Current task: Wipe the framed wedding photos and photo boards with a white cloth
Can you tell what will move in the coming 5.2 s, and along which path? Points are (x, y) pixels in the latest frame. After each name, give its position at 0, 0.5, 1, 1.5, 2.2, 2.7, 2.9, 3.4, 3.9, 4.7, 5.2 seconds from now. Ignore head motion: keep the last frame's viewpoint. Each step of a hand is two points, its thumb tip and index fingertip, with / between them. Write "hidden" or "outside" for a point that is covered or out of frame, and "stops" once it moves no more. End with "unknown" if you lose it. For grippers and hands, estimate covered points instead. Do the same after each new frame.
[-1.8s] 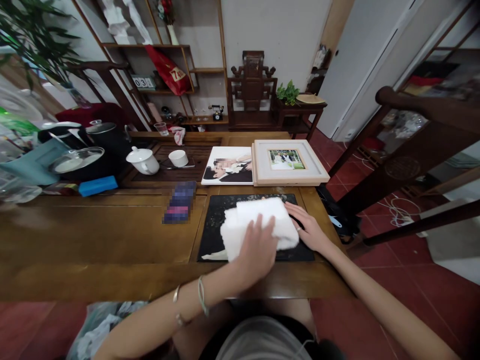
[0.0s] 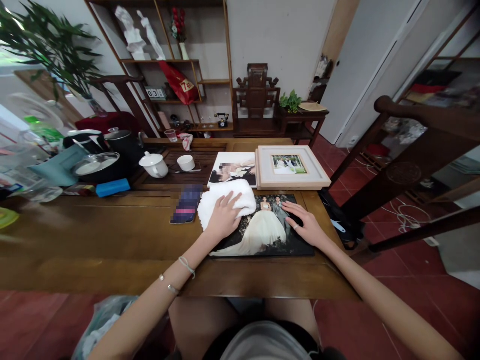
white cloth: (226, 203) (228, 228) (225, 209) (231, 231) (225, 218) (224, 199) (222, 205) (225, 221) (242, 232) (263, 247) (258, 217)
left hand: (238, 215)/(243, 210) (238, 254)/(237, 255) (237, 222)/(241, 219) (239, 250)/(251, 247) (232, 240)/(240, 238) (232, 214)/(238, 210) (228, 223)/(235, 220) (230, 242)/(237, 241) (248, 253)/(256, 250) (270, 269)/(274, 265) (273, 237)/(275, 232)

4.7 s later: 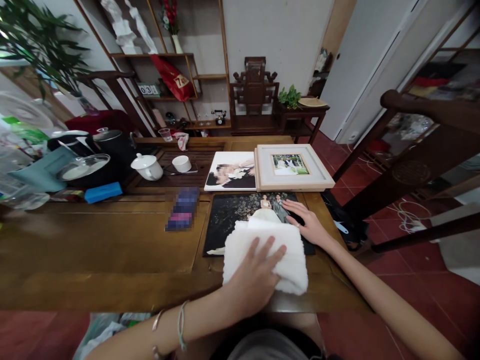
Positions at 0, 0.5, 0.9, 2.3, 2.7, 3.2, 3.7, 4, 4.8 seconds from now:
white cloth: (265, 256) (259, 223) (261, 226) (227, 205) (248, 247) (269, 247) (229, 203) (246, 245) (247, 244)
left hand: (273, 281)/(278, 276) (276, 245)/(278, 239) (280, 244)/(282, 237) (235, 224)/(243, 219) (259, 271)/(261, 269) (290, 263)/(288, 248) (234, 221)/(246, 218) (252, 272)/(259, 268) (254, 271)/(260, 263)

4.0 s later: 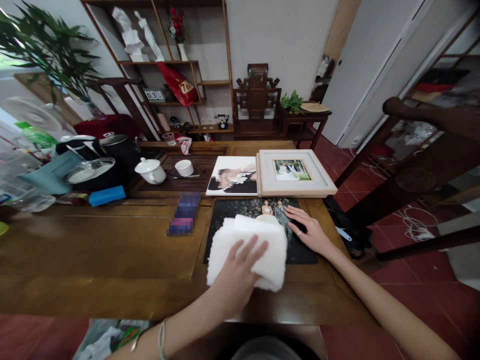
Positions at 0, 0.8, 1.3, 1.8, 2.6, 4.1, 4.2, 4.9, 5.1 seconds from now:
white cloth: (247, 251) (248, 250) (240, 225) (260, 215) (231, 212) (233, 231) (227, 224) (226, 204) (229, 216)
left hand: (253, 280)/(260, 276) (254, 279)/(261, 271) (246, 250)/(255, 242) (277, 222)/(274, 219) (239, 232)/(245, 225) (245, 251)/(247, 244) (242, 248)/(241, 243) (242, 221)/(240, 215) (248, 239)/(245, 234)

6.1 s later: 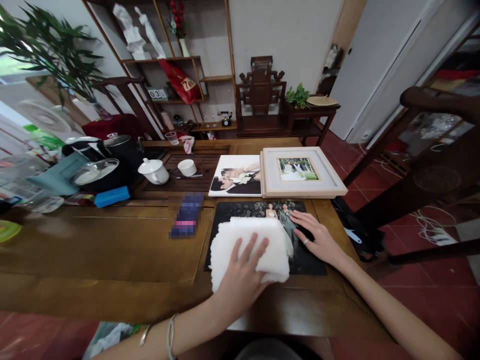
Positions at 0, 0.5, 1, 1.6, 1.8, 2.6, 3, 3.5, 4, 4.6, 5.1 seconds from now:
white cloth: (248, 252) (249, 221) (259, 239) (278, 270) (271, 255) (238, 233) (254, 257) (283, 211) (258, 215) (238, 255) (232, 233)
left hand: (272, 279)/(264, 270) (272, 239)/(266, 233) (281, 268)/(274, 258) (303, 297)/(294, 283) (292, 281)/(285, 271) (250, 253)/(259, 246) (264, 288)/(272, 284) (299, 211)/(299, 214) (264, 232)/(271, 230) (233, 286)/(257, 281) (232, 258)/(248, 254)

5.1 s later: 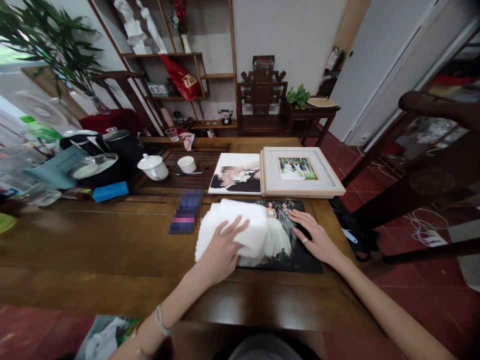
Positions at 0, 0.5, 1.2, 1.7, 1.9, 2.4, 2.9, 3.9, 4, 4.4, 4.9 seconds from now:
white cloth: (232, 230) (231, 230) (229, 247) (225, 209) (226, 236) (224, 212) (240, 253) (239, 213) (245, 224) (252, 236) (270, 272)
left hand: (232, 254)/(247, 251) (225, 254)/(243, 253) (227, 272)/(241, 274) (230, 226)/(236, 225) (233, 259)/(238, 257) (230, 230)/(235, 228) (242, 282)/(254, 276) (253, 231)/(257, 226) (260, 244)/(262, 238) (263, 261)/(268, 254) (284, 301)/(281, 291)

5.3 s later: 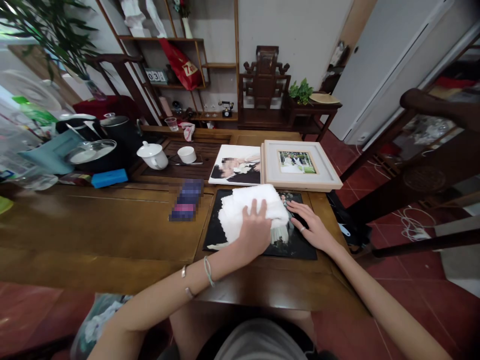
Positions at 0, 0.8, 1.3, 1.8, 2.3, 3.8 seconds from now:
white cloth: (252, 211) (267, 233) (271, 207) (265, 202) (236, 224) (229, 223)
left hand: (268, 230)/(269, 223) (283, 259)/(279, 249) (286, 206)/(286, 207) (271, 218)/(277, 214) (242, 249)/(245, 247) (238, 249)/(245, 243)

